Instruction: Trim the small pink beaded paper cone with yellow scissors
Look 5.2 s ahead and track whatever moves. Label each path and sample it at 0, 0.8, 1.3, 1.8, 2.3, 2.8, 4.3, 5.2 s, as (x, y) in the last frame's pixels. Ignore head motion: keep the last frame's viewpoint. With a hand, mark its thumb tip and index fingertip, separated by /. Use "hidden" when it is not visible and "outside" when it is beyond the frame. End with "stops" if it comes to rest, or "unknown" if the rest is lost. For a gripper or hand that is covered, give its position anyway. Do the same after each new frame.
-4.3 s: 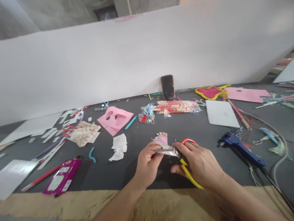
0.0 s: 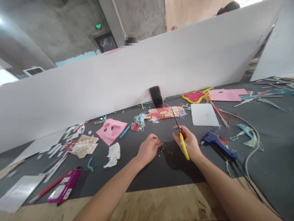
yellow and red handled scissors: (181, 134) (170, 144) (166, 148) (164, 148) (165, 149) (165, 150) (163, 152) (163, 151)
left hand: (159, 143)/(162, 146) (148, 141)/(152, 140) (147, 141)/(150, 142) (148, 142)/(150, 144) (149, 143)/(151, 145) (148, 143)/(151, 145) (148, 144)/(150, 148) (147, 144)/(148, 146)
right hand: (173, 133)/(174, 129) (165, 146)/(164, 136) (162, 151)/(161, 138) (161, 151)/(160, 141) (162, 152)/(160, 143) (160, 158)/(159, 143) (156, 156)/(159, 144) (154, 162)/(159, 143)

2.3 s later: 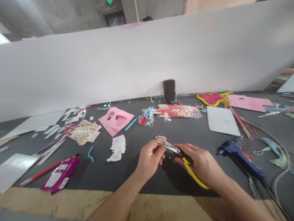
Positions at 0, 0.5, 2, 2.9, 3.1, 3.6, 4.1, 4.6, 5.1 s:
right hand: (178, 157)/(175, 146) (176, 164)/(174, 146) (174, 162)/(174, 148) (171, 168)/(175, 146) (172, 165)/(174, 148) (174, 162)/(177, 153) (171, 165)/(175, 148) (172, 162)/(174, 151) (175, 161)/(176, 150)

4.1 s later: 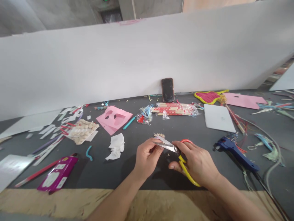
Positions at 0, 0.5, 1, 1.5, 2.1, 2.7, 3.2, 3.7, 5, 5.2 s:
right hand: (170, 161)/(173, 145) (171, 157)/(172, 147) (173, 156)/(174, 146) (169, 165)/(173, 144) (173, 157)/(175, 147) (170, 160)/(173, 143) (173, 157)/(174, 147) (172, 157)/(174, 145) (173, 155)/(175, 146) (171, 159)/(174, 144)

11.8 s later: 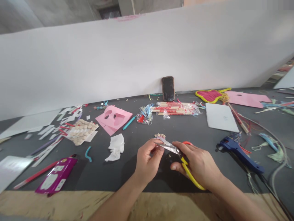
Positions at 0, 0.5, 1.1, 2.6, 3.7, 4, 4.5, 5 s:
right hand: (171, 165)/(174, 144) (170, 168)/(173, 144) (174, 159)/(174, 148) (171, 165)/(175, 145) (173, 159)/(175, 148) (170, 168)/(174, 145) (173, 161)/(175, 150) (173, 158)/(176, 150)

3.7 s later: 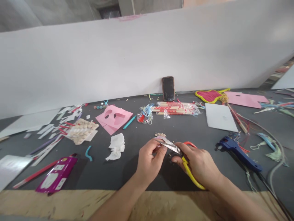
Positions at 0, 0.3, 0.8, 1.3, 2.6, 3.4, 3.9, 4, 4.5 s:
right hand: (173, 158)/(175, 147) (171, 167)/(174, 144) (174, 159)/(175, 149) (174, 157)/(176, 149) (173, 158)/(176, 149) (172, 161)/(175, 150) (175, 158)/(180, 155) (174, 158)/(178, 152) (171, 162)/(175, 144)

